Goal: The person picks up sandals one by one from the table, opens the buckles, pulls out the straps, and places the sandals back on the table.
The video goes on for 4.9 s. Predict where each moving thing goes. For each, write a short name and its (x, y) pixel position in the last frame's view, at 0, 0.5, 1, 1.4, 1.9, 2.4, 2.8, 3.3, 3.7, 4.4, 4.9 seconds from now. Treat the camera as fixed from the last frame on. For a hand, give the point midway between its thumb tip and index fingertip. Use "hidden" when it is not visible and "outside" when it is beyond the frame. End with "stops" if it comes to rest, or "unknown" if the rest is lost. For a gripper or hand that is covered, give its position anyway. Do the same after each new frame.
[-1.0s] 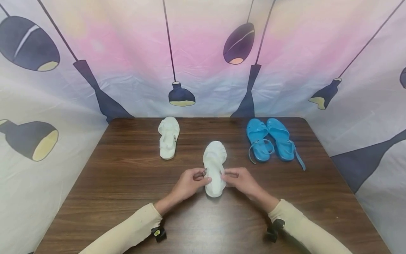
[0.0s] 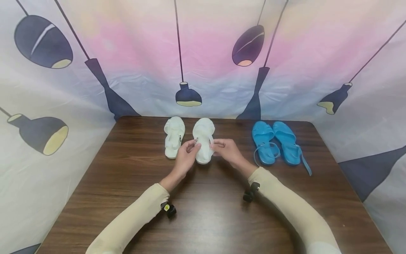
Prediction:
white sandal: (204, 140) (200, 136) stops
left hand: (193, 142) (190, 138) (189, 137) (189, 138) (196, 147) (226, 139) (244, 139) (254, 143) (260, 145) (260, 146) (258, 148)
right hand: (205, 144) (201, 138) (198, 139) (198, 139) (212, 137) (250, 135) (269, 138) (269, 143) stops

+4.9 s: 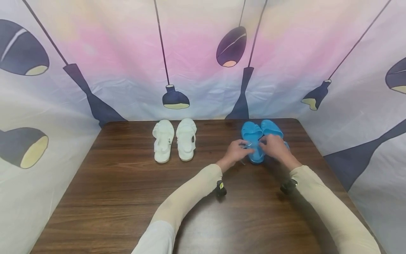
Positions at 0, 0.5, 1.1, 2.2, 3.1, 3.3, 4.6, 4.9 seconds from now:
blue sandal: (253, 142) (247, 146) (227, 154) (216, 173) stops
left hand: (247, 147) (239, 148) (218, 160) (207, 182) (200, 185) (199, 186) (202, 187) (203, 185)
right hand: (255, 143) (248, 144) (227, 155) (217, 177) (204, 178) (205, 181) (205, 185) (205, 184)

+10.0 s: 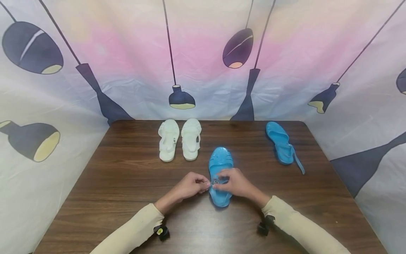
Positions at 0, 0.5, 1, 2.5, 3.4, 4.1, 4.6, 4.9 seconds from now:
left hand: (205, 186) (204, 186) (204, 185) (206, 178) (207, 173) (192, 185) (199, 181) (209, 178)
right hand: (208, 186) (207, 183) (207, 185) (209, 184) (210, 186) (208, 182) (215, 177) (216, 176)

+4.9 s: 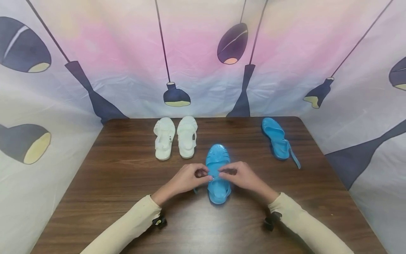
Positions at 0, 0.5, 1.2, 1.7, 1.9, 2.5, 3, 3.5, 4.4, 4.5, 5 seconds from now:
right hand: (213, 174) (212, 178) (215, 178) (216, 175) (212, 175) (211, 180) (219, 176) (214, 171) (211, 182) (212, 181) (216, 177)

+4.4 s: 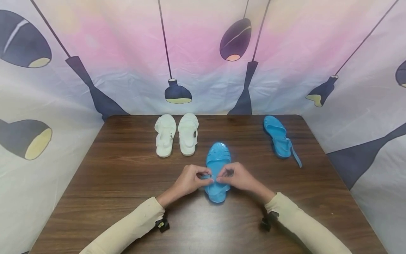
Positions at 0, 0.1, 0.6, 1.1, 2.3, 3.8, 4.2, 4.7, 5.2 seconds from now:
right hand: (212, 180) (212, 179) (217, 175) (222, 173) (223, 162) (211, 155) (219, 153) (227, 174) (223, 183)

